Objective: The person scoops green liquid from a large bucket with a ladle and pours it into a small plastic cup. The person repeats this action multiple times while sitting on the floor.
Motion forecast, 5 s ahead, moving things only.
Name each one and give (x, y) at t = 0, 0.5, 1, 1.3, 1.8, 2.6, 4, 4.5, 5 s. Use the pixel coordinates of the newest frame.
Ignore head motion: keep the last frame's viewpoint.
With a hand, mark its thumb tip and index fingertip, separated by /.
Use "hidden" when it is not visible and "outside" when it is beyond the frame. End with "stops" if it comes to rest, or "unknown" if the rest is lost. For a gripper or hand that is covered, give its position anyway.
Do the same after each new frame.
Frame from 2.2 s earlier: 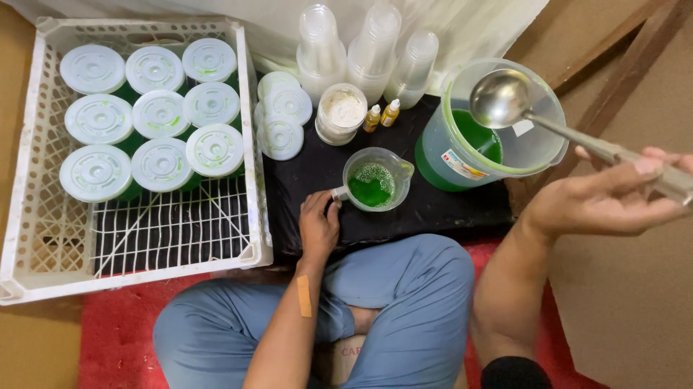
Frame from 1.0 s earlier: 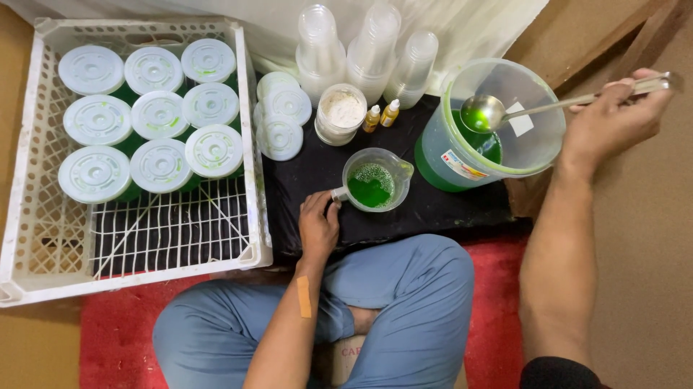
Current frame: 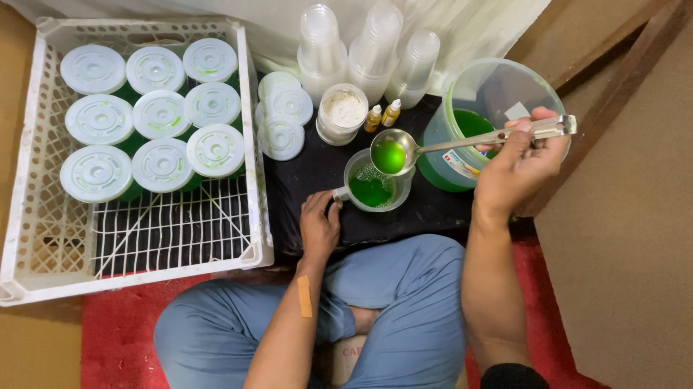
metal ladle: (455, 144) (445, 149) (447, 152) (450, 153) (449, 155) (448, 158) (428, 181) (429, 189) (493, 186)
right hand: (530, 127)/(533, 114) (512, 142)/(518, 133) (516, 149)/(523, 140) (522, 153)/(528, 144) (520, 156)/(528, 145) (518, 169)/(524, 157) (444, 205)/(454, 204) (444, 218)/(455, 220) (557, 226)/(560, 229)

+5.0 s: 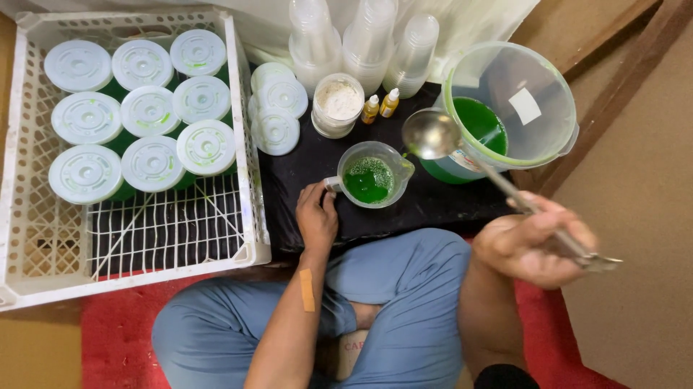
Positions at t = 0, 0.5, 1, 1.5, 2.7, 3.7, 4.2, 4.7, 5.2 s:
metal ladle: (494, 176) (529, 99) (521, 101) (554, 85) (442, 147) (446, 158) (444, 163) (439, 169) (434, 178)
right hand: (561, 217)/(565, 220) (575, 63)/(582, 59) (564, 69)/(566, 65) (645, 56)/(646, 50) (507, 138)/(514, 131) (512, 165)/(520, 160) (509, 175)/(517, 169) (494, 182)/(501, 177) (474, 211)/(482, 203)

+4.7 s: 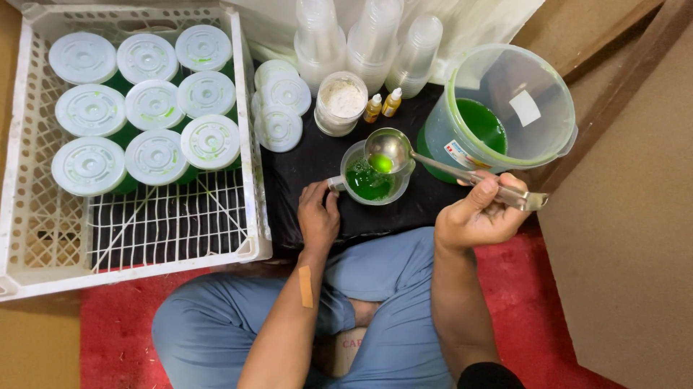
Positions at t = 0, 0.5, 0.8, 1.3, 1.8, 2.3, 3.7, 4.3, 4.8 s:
metal ladle: (444, 169) (438, 177) (437, 181) (436, 183) (436, 184) (497, 179) (522, 105) (529, 104) (555, 92)
right hand: (498, 182)/(505, 177) (478, 210)/(486, 203) (471, 221)/(479, 213) (462, 230)/(472, 223) (463, 228)/(472, 221) (564, 224)/(569, 234) (554, 76)/(550, 81) (599, 85)/(588, 78) (645, 79)/(635, 73)

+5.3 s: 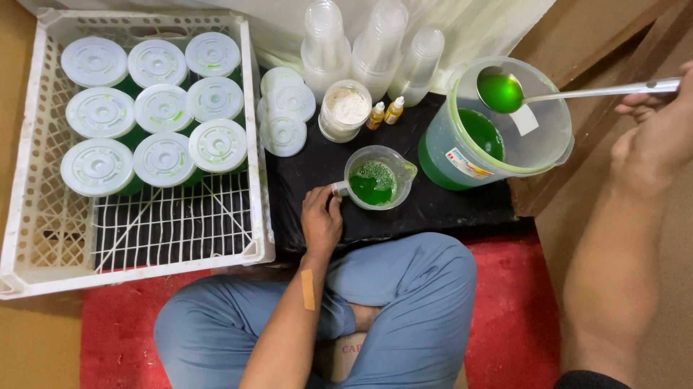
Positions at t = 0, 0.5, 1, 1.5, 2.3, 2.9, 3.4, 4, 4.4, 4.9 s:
metal ladle: (574, 94) (530, 117) (458, 147) (442, 156) (440, 160) (446, 159) (449, 157) (454, 157) stops
right hand: (691, 72)/(678, 65) (630, 73)/(619, 82) (533, 119)/(520, 122) (514, 141)/(503, 136) (510, 145)/(497, 141) (520, 147)/(504, 142) (527, 146)/(510, 141) (538, 148)/(520, 142) (541, 153)/(523, 147) (542, 160)/(522, 153)

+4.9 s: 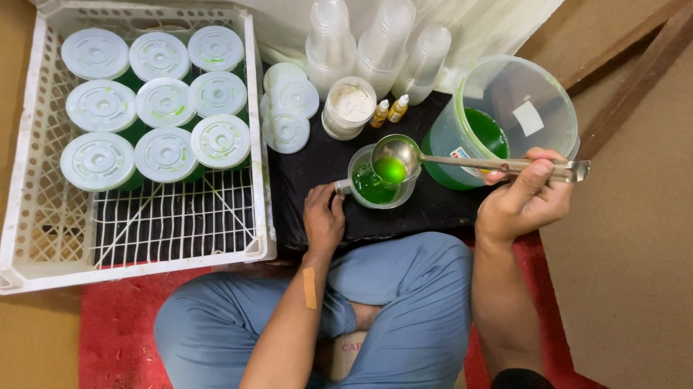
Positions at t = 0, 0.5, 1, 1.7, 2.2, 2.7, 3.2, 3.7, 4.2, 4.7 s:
metal ladle: (461, 161) (462, 162) (459, 167) (459, 172) (458, 175) (456, 181) (557, 101) (528, 112) (520, 116) (530, 112)
right hand: (548, 161)/(528, 154) (548, 167)/(532, 161) (540, 182)/(524, 168) (525, 199)/(512, 181) (508, 209)/(502, 189) (493, 229)/(494, 205) (643, 116)/(630, 109) (559, 97)/(556, 91) (566, 97)/(553, 99) (609, 107)/(594, 102)

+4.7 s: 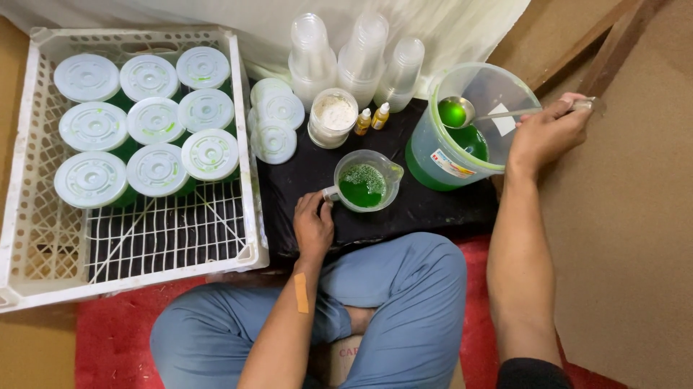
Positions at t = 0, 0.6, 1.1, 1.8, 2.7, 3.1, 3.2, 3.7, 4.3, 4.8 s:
metal ladle: (502, 115) (503, 111) (430, 156) (426, 168) (427, 175) stops
right hand: (574, 106)/(560, 103) (599, 98)/(585, 82) (496, 144)/(494, 131) (483, 165)/(481, 153) (483, 171)/(480, 159) (485, 176)/(480, 165) (486, 178)/(481, 166) (483, 182)/(476, 171) stops

